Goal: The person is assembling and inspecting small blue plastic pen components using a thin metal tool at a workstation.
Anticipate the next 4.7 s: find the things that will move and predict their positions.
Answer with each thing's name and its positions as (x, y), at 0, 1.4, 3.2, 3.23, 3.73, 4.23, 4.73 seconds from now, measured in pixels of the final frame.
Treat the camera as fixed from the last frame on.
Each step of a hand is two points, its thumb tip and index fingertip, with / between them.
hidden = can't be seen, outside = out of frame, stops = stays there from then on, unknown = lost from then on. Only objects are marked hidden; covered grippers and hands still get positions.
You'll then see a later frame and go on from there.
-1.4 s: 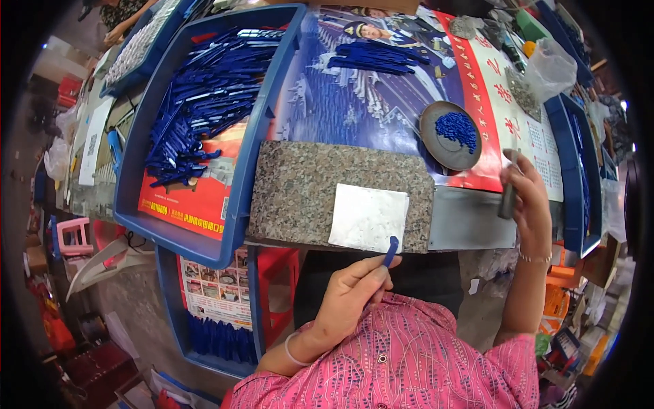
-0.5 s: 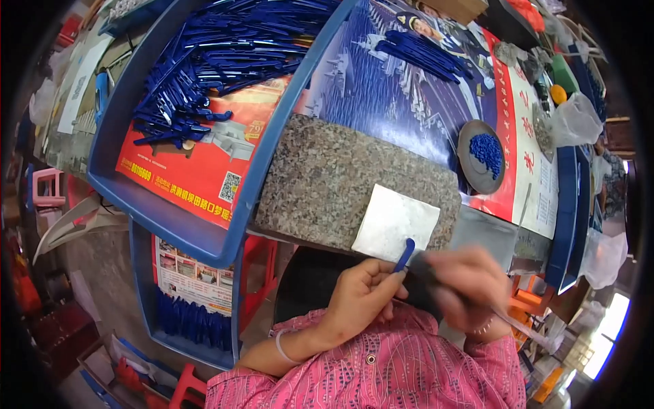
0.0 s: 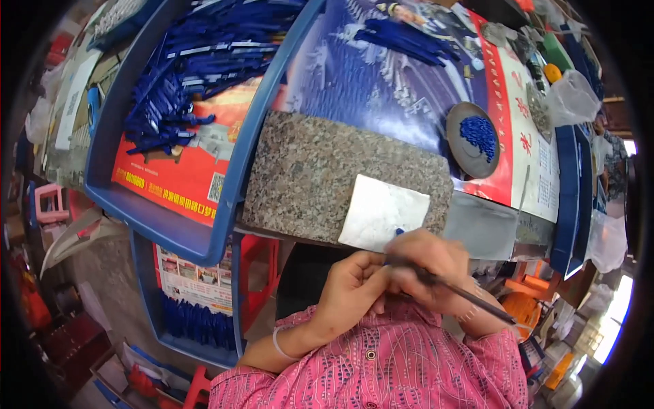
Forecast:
long blue plastic piece with curved tip: (396, 239) (370, 298) (393, 314) (393, 314) (412, 327) (411, 319) (404, 327)
screwdriver with dark handle: (450, 286) (436, 241) (437, 251) (438, 251) (455, 262) (449, 251) (445, 266)
left hand: (388, 272)/(393, 273) (368, 280)/(386, 278) (398, 295)/(409, 300) (398, 294)/(409, 300) (276, 323)/(276, 321) (261, 339)/(259, 336) (258, 330)/(255, 325)
right hand: (416, 280)/(423, 263) (418, 262)/(410, 230) (416, 276)/(409, 276) (416, 276)/(410, 276) (437, 286)/(433, 285) (433, 278)/(428, 276) (426, 292)/(424, 289)

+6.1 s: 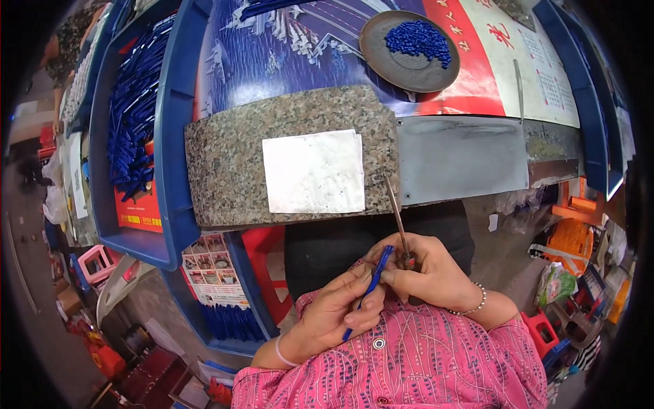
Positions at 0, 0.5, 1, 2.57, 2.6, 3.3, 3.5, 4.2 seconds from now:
long blue plastic piece with curved tip: (370, 289) (377, 297) (385, 304) (398, 289) (398, 288) (415, 277) (411, 279) (388, 297)
screwdriver with dark handle: (403, 235) (405, 242) (415, 254) (446, 227) (446, 226) (466, 231) (459, 230) (444, 227)
left hand: (366, 271)/(385, 271) (373, 281)/(391, 282) (383, 296)/(397, 290) (395, 266)/(410, 277) (396, 266)/(411, 278) (411, 284)/(418, 271) (409, 287)/(414, 275) (399, 277)/(412, 278)
right hand: (384, 273)/(375, 256) (391, 284)/(383, 275) (397, 293)/(390, 287) (426, 248)/(403, 247) (426, 248)/(404, 246) (438, 249)/(418, 247) (434, 250)/(414, 249) (422, 249)/(405, 251)

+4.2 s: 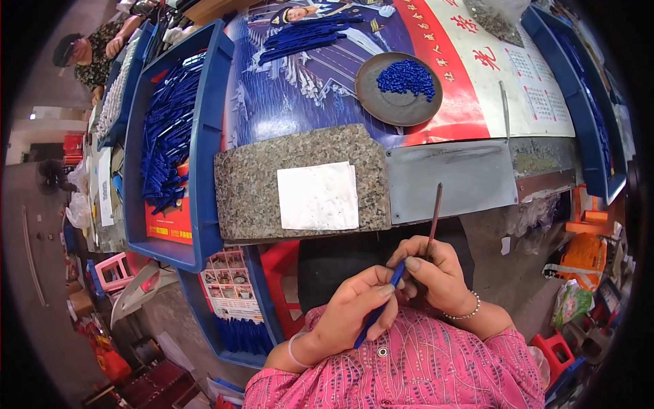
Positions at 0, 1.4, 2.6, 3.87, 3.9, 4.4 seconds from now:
long blue plastic piece with curved tip: (380, 303) (387, 305) (388, 301) (299, 231) (299, 229) (312, 219)
screwdriver with dark handle: (430, 241) (429, 244) (431, 241) (400, 231) (404, 241) (392, 242)
left hand: (389, 285)/(403, 287) (392, 282)/(411, 290) (392, 289)/(405, 288) (302, 234)/(318, 223) (302, 230)/(319, 221) (316, 220)/(333, 218)
right hand: (409, 260)/(397, 263) (409, 264)/(403, 268) (412, 264)/(397, 266) (405, 272)/(396, 220) (404, 275)/(391, 229) (401, 263)/(382, 229)

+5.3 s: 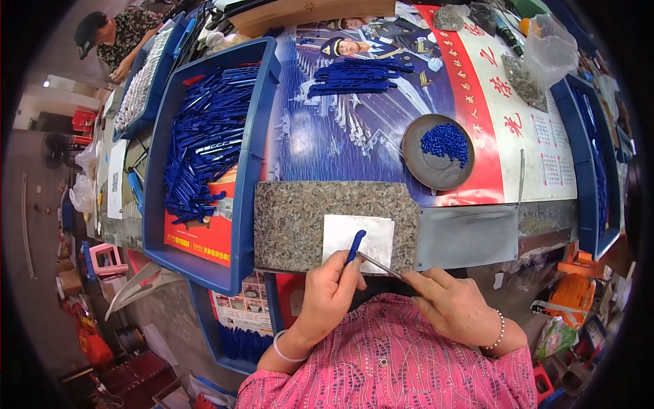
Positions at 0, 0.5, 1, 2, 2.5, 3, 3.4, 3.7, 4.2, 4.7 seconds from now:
long blue plastic piece with curved tip: (349, 261) (352, 264) (354, 262) (346, 287) (370, 310) (379, 305) (385, 300) (393, 294) (394, 293) (392, 287)
screwdriver with dark handle: (409, 281) (409, 283) (410, 286) (484, 176) stops
thin flat metal tool: (521, 176) (521, 176) (521, 176) (518, 162) (517, 156) (449, 290) (422, 293) (419, 294) (419, 294) (411, 290)
left hand: (356, 263)/(362, 264) (357, 267)/(355, 263) (358, 267)/(354, 259) (351, 292)/(352, 268) (369, 301)/(389, 282) (380, 293)/(396, 284) (386, 290)/(398, 281) (392, 296)/(399, 280) stops
right hand: (421, 305)/(411, 273) (426, 310)/(413, 278) (424, 311)/(412, 278) (515, 169)/(522, 155) (528, 171)/(527, 152) (459, 295)/(466, 289) (429, 299)/(426, 291) (428, 302)/(423, 294) (426, 302)/(423, 294) (412, 295)/(411, 289)

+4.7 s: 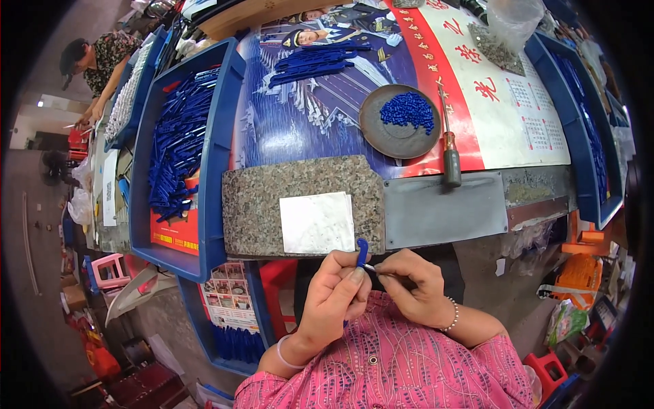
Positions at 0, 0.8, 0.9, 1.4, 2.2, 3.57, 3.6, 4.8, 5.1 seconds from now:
long blue plastic piece with curved tip: (359, 268) (351, 265) (352, 266) (358, 263) (341, 268) (346, 285) (347, 284) hidden hidden
screwdriver with dark handle: (448, 136) (448, 136) (448, 136) (448, 136) (448, 136) (482, 164) (492, 166) (424, 268) (419, 267)
thin flat metal tool: (383, 272) (370, 270) (371, 271) (373, 259) (373, 271) hidden hidden (491, 160) (491, 160)
left hand: (357, 273)/(365, 261) (352, 270)/(356, 256) (352, 270)/(355, 257) (356, 269)/(364, 257) (350, 266)/(355, 255) (352, 284)/(368, 288) (353, 284)/(368, 288) (424, 379)/(448, 347) (374, 408)/(409, 372)
right hand: (384, 277)/(380, 269) (374, 275)/(370, 265) (372, 274)/(369, 265) (374, 267)/(375, 256) (375, 276)/(375, 268) (482, 157)/(483, 124) (490, 173)/(487, 138) (421, 273)/(420, 265) (418, 286)/(415, 279)

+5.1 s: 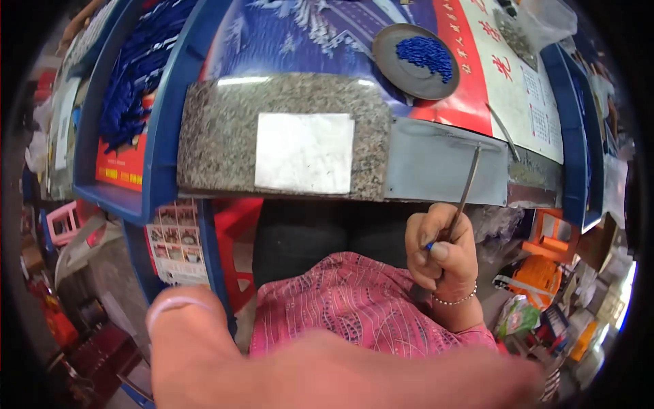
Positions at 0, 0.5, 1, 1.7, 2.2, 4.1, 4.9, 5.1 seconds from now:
long blue plastic piece with curved tip: hidden (336, 271) (346, 276) (345, 270) (348, 266) (352, 269) (349, 265) (347, 263)
screwdriver with dark handle: (453, 225) (439, 228) (442, 239) (433, 225) (433, 239) (410, 243) (399, 238) (401, 241)
tiny blue plastic insert: (429, 246) (399, 258) (380, 260) (377, 249) (372, 251) hidden hidden hidden
left hand: outside/(462, 372) (339, 273)/(360, 243) (352, 275)/(366, 241) (349, 266)/(361, 234) (352, 264)/(355, 240) (350, 272)/(350, 256) (361, 265)/(352, 258) (354, 264)/(350, 258)
right hand: (434, 252)/(424, 242) (411, 257)/(403, 249) (388, 261)/(381, 252) (385, 249)/(380, 240) (382, 253)/(382, 247) (378, 255)/(377, 250) (373, 244)/(369, 241) (369, 246)/(365, 241)

